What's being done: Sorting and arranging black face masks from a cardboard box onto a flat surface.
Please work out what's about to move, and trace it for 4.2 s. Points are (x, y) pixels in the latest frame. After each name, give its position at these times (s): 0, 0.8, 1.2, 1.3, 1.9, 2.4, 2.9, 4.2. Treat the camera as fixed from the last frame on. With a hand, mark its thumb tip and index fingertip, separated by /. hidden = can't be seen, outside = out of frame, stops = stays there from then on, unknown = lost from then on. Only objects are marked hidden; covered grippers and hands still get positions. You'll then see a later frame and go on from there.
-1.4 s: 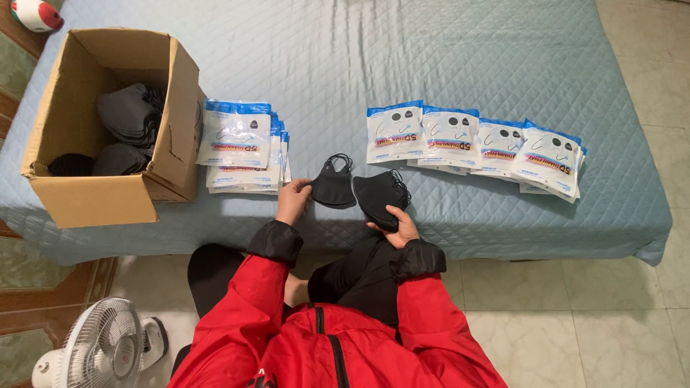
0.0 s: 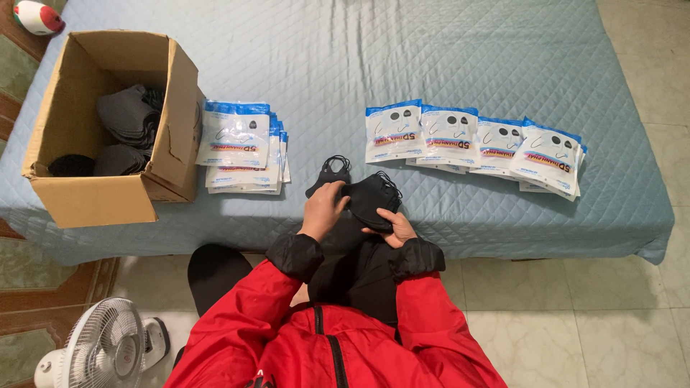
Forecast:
stack of black face masks: (374, 202) (389, 195) (385, 195) (384, 196) (382, 196) (381, 196) (380, 197) (370, 203)
black face mask: (368, 196) (333, 183) (334, 183) (334, 183) (335, 185) (336, 185) (336, 185) (330, 178)
left hand: (347, 196)/(343, 184) (314, 185)/(314, 180) (313, 188)/(314, 182) (313, 189)/(314, 182) (314, 190)/(315, 183) (315, 189)/(315, 183) (314, 189)/(315, 183) (340, 189)/(337, 179)
right hand: (376, 208)/(373, 211) (391, 198)/(388, 199) (389, 199)/(386, 199) (388, 200)/(385, 199) (386, 202)/(383, 200) (386, 202)/(382, 200) (384, 203)/(381, 201) (375, 208)/(372, 209)

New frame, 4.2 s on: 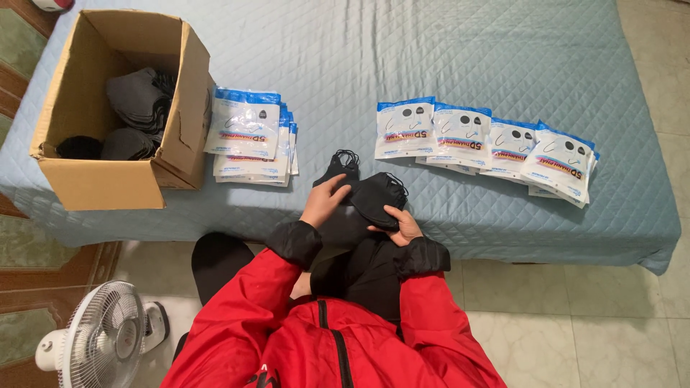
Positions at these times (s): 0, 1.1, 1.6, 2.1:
stack of black face masks: (377, 199) (396, 195) (390, 196) (383, 198)
black face mask: (371, 195) (343, 180) stops
left hand: (348, 185)/(345, 173) (320, 180)/(320, 175) stops
right hand: (383, 205)/(379, 206) (401, 197)/(397, 197) (395, 201)/(390, 198) (392, 202)/(384, 199)

